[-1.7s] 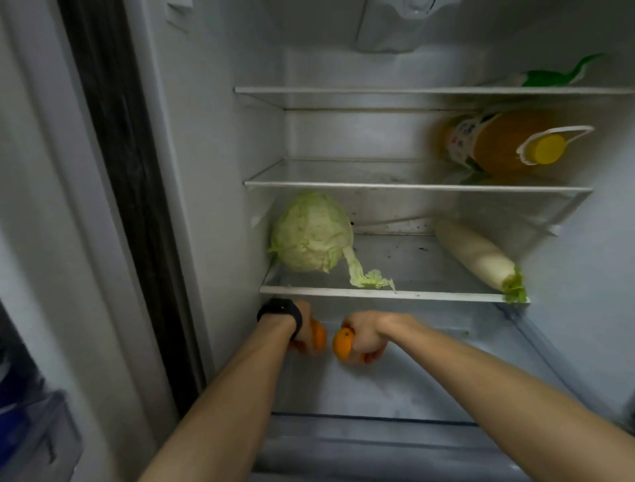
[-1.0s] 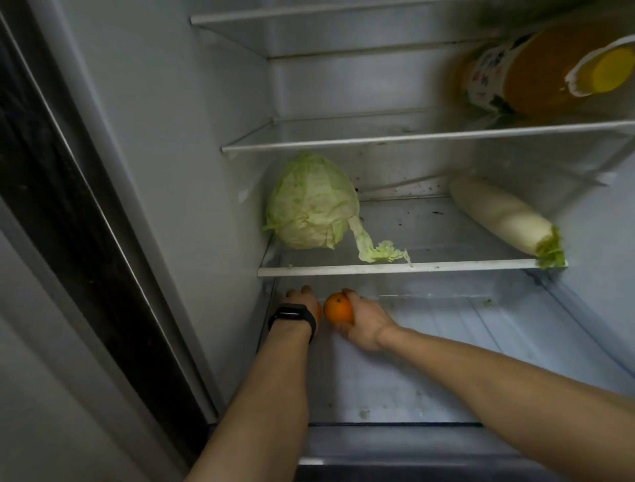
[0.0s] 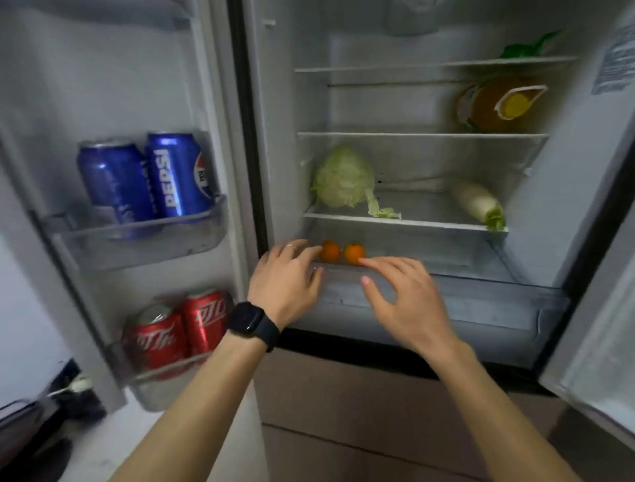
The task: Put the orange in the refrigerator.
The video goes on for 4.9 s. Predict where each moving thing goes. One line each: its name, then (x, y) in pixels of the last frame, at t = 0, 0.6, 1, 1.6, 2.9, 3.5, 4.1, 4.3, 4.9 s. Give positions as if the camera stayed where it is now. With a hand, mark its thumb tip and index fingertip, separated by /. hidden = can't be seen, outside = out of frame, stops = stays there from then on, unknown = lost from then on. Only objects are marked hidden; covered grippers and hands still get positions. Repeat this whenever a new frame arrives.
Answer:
left hand: (320, 270)/(320, 248) outside unknown
right hand: (365, 279)/(360, 262) outside unknown

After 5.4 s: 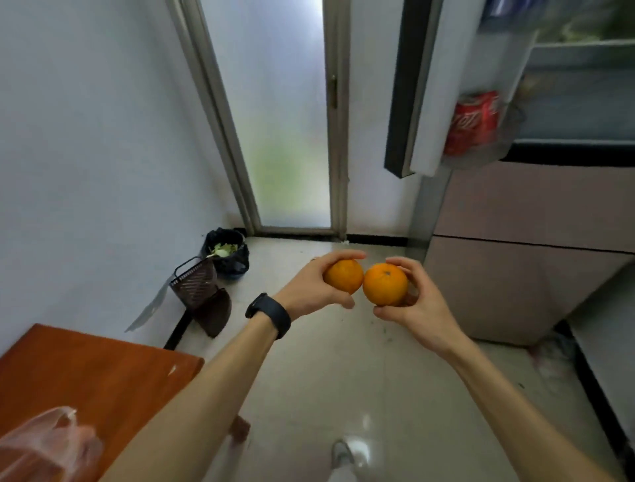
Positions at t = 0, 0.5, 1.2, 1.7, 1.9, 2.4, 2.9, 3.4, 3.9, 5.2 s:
orange: (343, 275) (541, 150) (620, 24) (537, 71) (518, 89) (510, 100) (507, 100) (508, 100) (508, 100) hidden
orange: (385, 284) (598, 157) outside (570, 72) (545, 91) (530, 99) (535, 95) (536, 95) (536, 95) hidden
left hand: (356, 302)/(364, 257) (556, 173)/(558, 128) (629, 43)/outside (548, 73)/(531, 67) (524, 93)/(519, 85) (518, 97)/(512, 89) (513, 96)/(511, 88) (574, 44)/(564, 38) (476, 171)/(462, 156) outside
right hand: (372, 313)/(384, 264) (570, 185)/(606, 136) outside (567, 80)/(571, 75) (546, 100)/(543, 95) (534, 108)/(521, 90) (543, 104)/(522, 87) (600, 32)/(588, 32) (531, 143)/(513, 135) (100, 431)/(72, 436)

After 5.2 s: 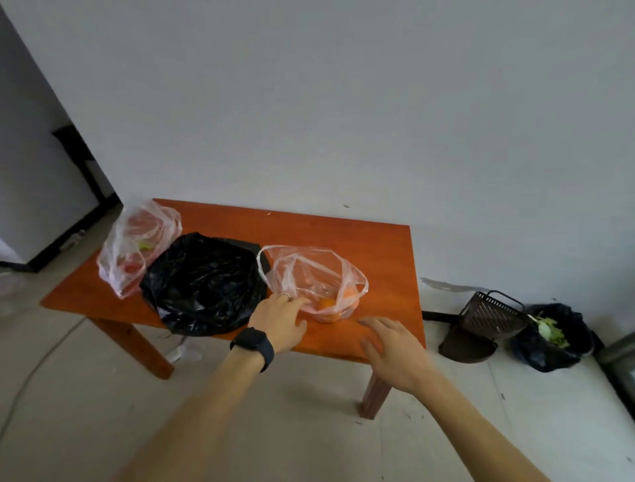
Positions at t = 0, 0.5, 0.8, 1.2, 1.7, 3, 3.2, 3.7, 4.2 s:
orange: (326, 305) (326, 305) (330, 303) (330, 300) (326, 281) (475, 337) outside hidden hidden
orange: (349, 295) (341, 287) (338, 283) (343, 285) (349, 269) (505, 377) outside hidden hidden
left hand: (305, 318)/(309, 298) (316, 280)/(322, 282) (327, 306)/(328, 298) (333, 304)/(335, 294) (329, 278)/(333, 277) (456, 358)/(503, 334) outside unknown
right hand: (363, 336)/(356, 316) (334, 284)/(324, 275) (337, 297)/(348, 284) (343, 300)/(351, 286) (342, 281)/(359, 276) (476, 392)/(528, 372) outside unknown

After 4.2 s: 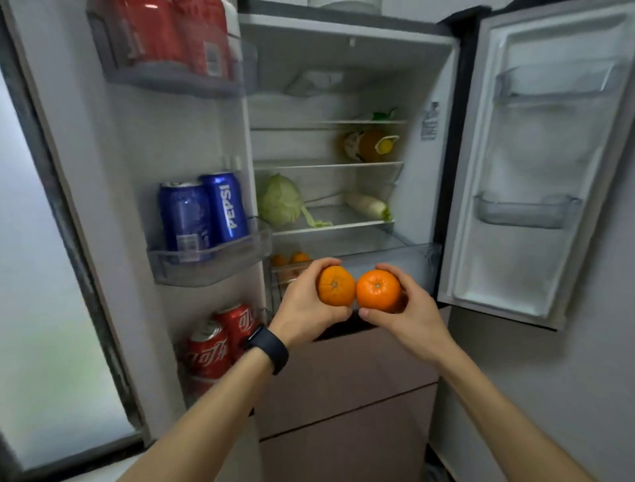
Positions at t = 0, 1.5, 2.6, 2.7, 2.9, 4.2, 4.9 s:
orange: (335, 286) (293, 285) (292, 285) (291, 285) (293, 282) hidden hidden
orange: (379, 291) (321, 267) (319, 269) (319, 268) (321, 264) (324, 262) hidden
clear plastic refrigerator drawer: (357, 273) (357, 273) (357, 273) (357, 273) (357, 273) (357, 269) (344, 250)
left hand: (350, 311)/(340, 261) (293, 289)/(294, 277) (294, 283)/(293, 275) (294, 284)/(292, 275) (296, 284)/(294, 274) (336, 259)/(331, 246) (326, 248)/(316, 226)
right hand: (359, 312)/(376, 266) (323, 286)/(303, 273) (318, 287)/(296, 275) (320, 288)/(296, 274) (323, 282)/(297, 268) (365, 257)/(372, 245) (351, 237)/(352, 225)

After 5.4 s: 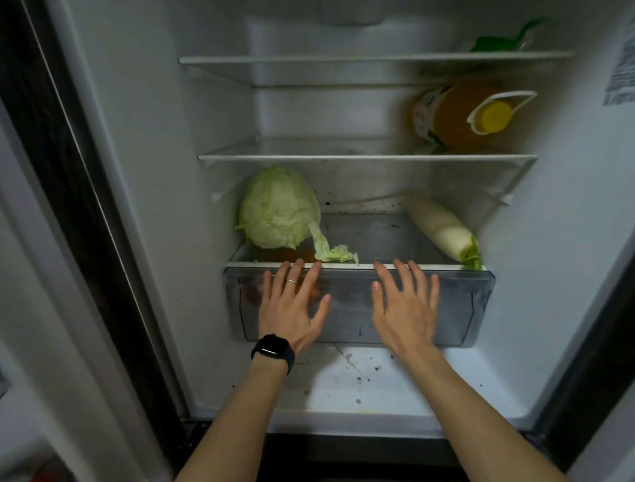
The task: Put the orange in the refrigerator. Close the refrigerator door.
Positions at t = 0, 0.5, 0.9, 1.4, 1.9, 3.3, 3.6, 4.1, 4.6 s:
clear plastic refrigerator drawer: (357, 301) (352, 313) (343, 397) stops
refrigerator door with empty shelves: outside outside outside outside outside outside (620, 187) outside (595, 350)
left hand: (326, 295)/(316, 264) (314, 306)/(320, 266) (377, 399)/(385, 335) outside unknown
right hand: (380, 283)/(382, 266) (393, 302)/(387, 271) (516, 481)/(499, 417) unknown

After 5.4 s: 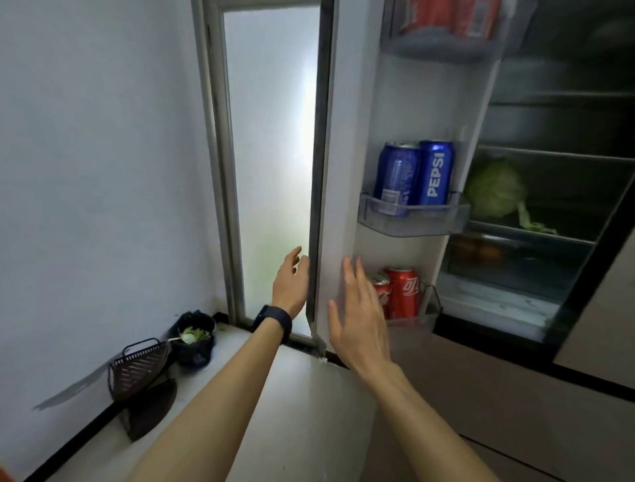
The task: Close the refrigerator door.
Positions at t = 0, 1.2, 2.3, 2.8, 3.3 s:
refrigerator door with soda can shelves: (397, 169) (511, 235) (583, 177) (565, 193) (560, 207)
left hand: (304, 256)/(301, 246) (445, 333)/(445, 326) (629, 267)/outside (633, 268)/outside outside
right hand: (330, 301)/(351, 258) (478, 373)/(554, 351) (566, 327)/outside (564, 321)/outside (563, 314)/outside

